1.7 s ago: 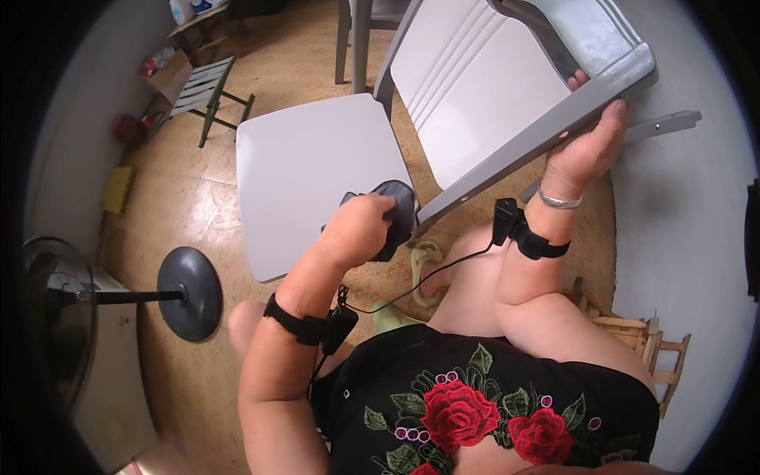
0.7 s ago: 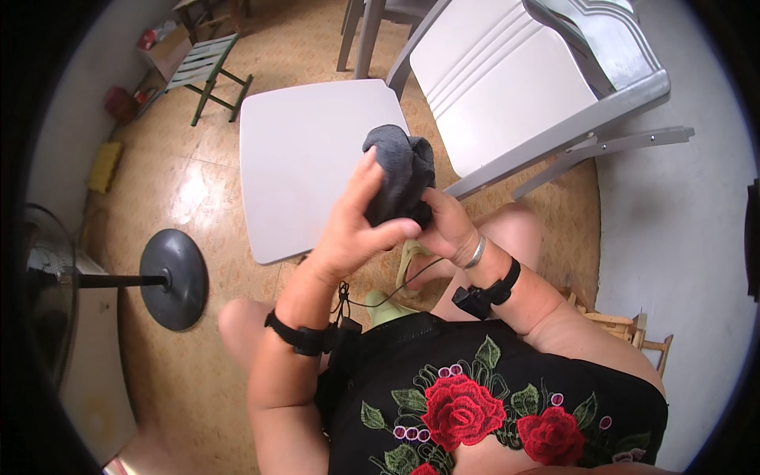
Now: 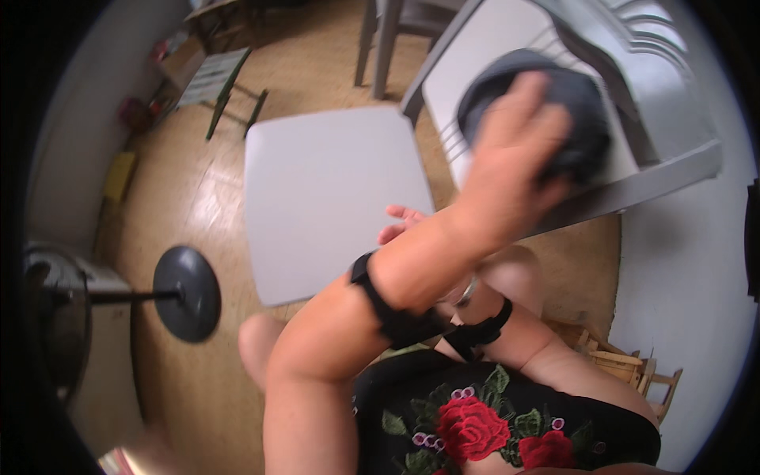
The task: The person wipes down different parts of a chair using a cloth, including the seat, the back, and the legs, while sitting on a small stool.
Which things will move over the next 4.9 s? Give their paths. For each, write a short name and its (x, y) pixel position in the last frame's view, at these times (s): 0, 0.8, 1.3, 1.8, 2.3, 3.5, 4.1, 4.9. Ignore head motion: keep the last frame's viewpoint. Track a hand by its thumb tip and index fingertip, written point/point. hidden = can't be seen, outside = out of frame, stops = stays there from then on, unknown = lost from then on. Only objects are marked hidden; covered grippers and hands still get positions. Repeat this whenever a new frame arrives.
dark gray cloth: (552, 113) (340, 137) (372, 175) (387, 297) (360, 308) (351, 219) (338, 181) (331, 169)
left hand: (548, 180)/(560, 119) (343, 136)/(313, 109) (367, 206)/(372, 163) (371, 311)/(391, 280) (353, 290)/(363, 274) (357, 270)/(339, 239) (339, 227)/(324, 201) (328, 223)/(321, 198)
right hand: (416, 220)/(391, 210) (374, 312)/(363, 295) (400, 228)/(401, 201) (391, 244)/(391, 227) (371, 298)/(362, 285) (362, 259)/(358, 230) (344, 219)/(340, 188) (340, 201)/(341, 170)

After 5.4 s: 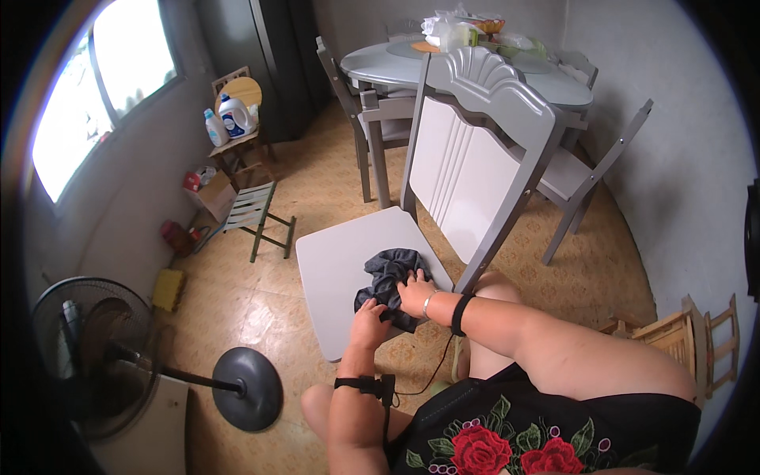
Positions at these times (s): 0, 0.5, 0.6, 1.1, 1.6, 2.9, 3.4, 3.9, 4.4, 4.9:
dark gray cloth: (389, 280) (396, 295) (397, 295) (388, 302) (375, 295) (350, 294) (350, 299) (337, 304) (290, 318) (293, 315)
gray and white dining chair: (422, 247) (421, 250) (424, 251) (426, 254) (426, 254) (423, 249) (414, 248) (394, 241) (306, 241) (302, 243)
left hand: (388, 324)/(385, 307) (386, 340)/(387, 329) (386, 341)/(385, 330) (393, 356)/(376, 311) (385, 344)/(367, 310) (333, 298)/(302, 294) (316, 301)/(322, 307) (304, 315)/(308, 320) (271, 343)/(276, 345) (276, 343)/(281, 342)
right hand: (402, 306)/(402, 284) (413, 320)/(413, 313) (414, 321)/(414, 314) (389, 327)/(387, 324) (380, 324)/(376, 318) (483, 270)/(486, 251) (525, 155)/(526, 133) (498, 142)/(493, 119) (346, 130)/(336, 115) (334, 133)/(324, 120)

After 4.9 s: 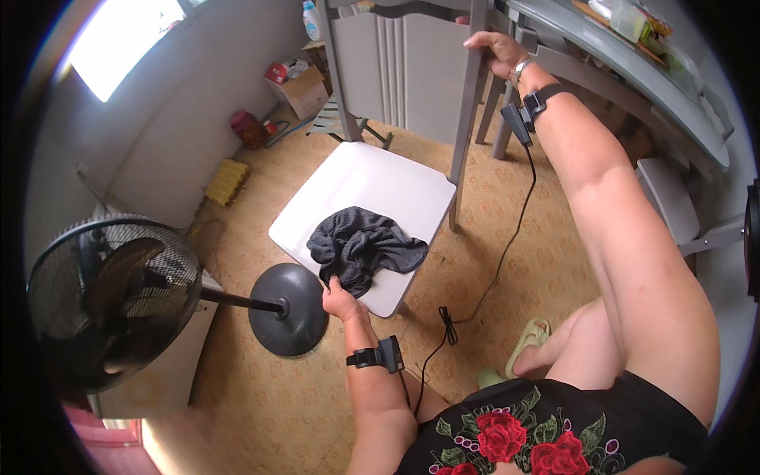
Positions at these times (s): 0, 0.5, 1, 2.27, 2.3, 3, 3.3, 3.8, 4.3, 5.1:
dark gray cloth: (361, 247) (351, 245) (346, 242) (366, 245) stops
gray and white dining chair: (679, 216) (679, 216) (679, 216) (692, 231) (693, 231) (667, 260) (658, 248) (646, 240) (612, 239) (604, 258)
left hand: (331, 275)/(338, 275) (325, 273)/(330, 275) (323, 265)/(302, 267) (412, 216)/(408, 206) (418, 216)/(414, 206) (542, 232)/(522, 217) (548, 244)/(538, 248) (512, 246)/(513, 245) (466, 255)/(469, 255) (382, 241)/(345, 238)
right hand: (467, 42)/(455, 25) (467, 66)/(488, 51) (742, 189)/(741, 201) (714, 237)/(714, 242) (713, 240)/(714, 245) (701, 308)/(705, 297) (701, 297)/(705, 283) (687, 279)/(691, 267) (669, 257)/(671, 244) (674, 252)/(672, 247)

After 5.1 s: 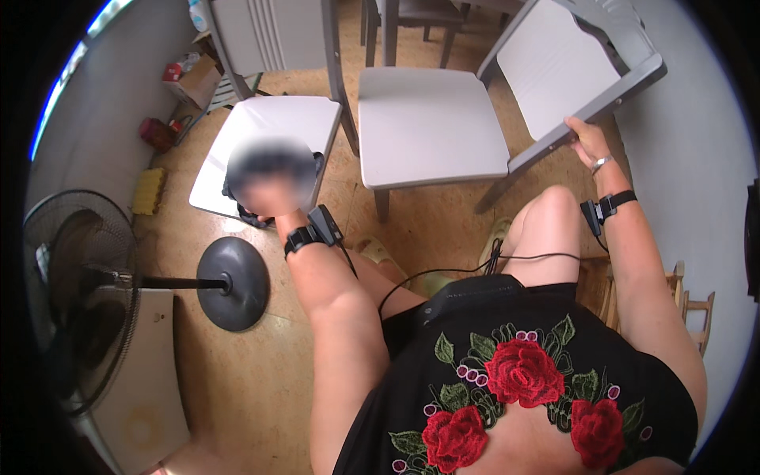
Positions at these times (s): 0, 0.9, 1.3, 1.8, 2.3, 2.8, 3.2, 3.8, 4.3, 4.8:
dark gray cloth: (271, 176) (352, 103) (403, 116) (532, 124) (656, 112) (656, 53) (645, 68) (604, 107) (564, 141) (557, 148)
gray and white dining chair: (484, 125) (495, 109) (500, 114) (511, 97) stops
left hand: (283, 174)/(251, 182) (308, 115)/(312, 104) (352, 106)/(377, 100) (469, 104)/(466, 82) (599, 67)/(605, 58) (631, 56)/(626, 24) (612, 80)/(630, 52) (564, 118)/(589, 95) (533, 149)/(551, 117) (537, 129)/(540, 113)
right hand: (566, 121)/(564, 119) (567, 122)/(563, 120) (555, 116)/(552, 112) (535, 150)/(526, 155) (663, 115)/(665, 104) (640, 58)/(650, 45) (623, 79)/(635, 66) (584, 115)/(581, 107) (558, 141)/(553, 133) (560, 135)/(557, 129)

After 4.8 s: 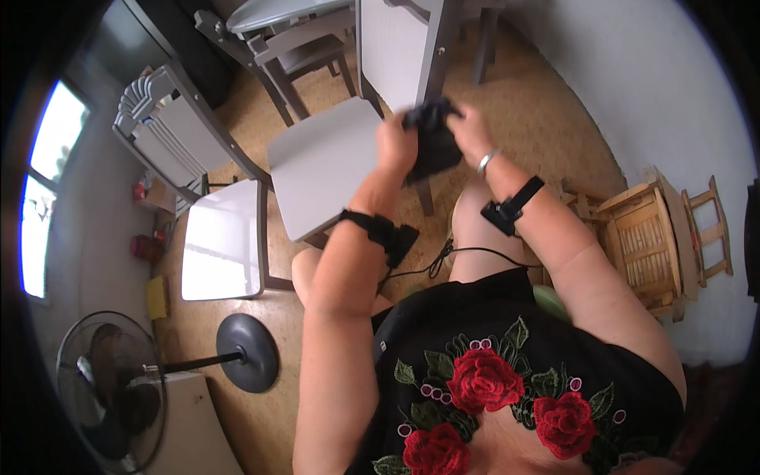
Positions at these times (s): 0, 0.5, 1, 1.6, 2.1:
dark gray cloth: (432, 137) (454, 59) (422, 160) (406, 195) (383, 173)
left hand: (411, 127)/(410, 109) (437, 57)/(428, 17) (414, 163)/(403, 135) (395, 183)/(389, 165) (377, 187)/(368, 163)
right hand: (447, 117)/(446, 110) (444, 47)/(453, 23) (422, 161)/(424, 147) (408, 196)/(409, 195) (391, 176)/(383, 154)

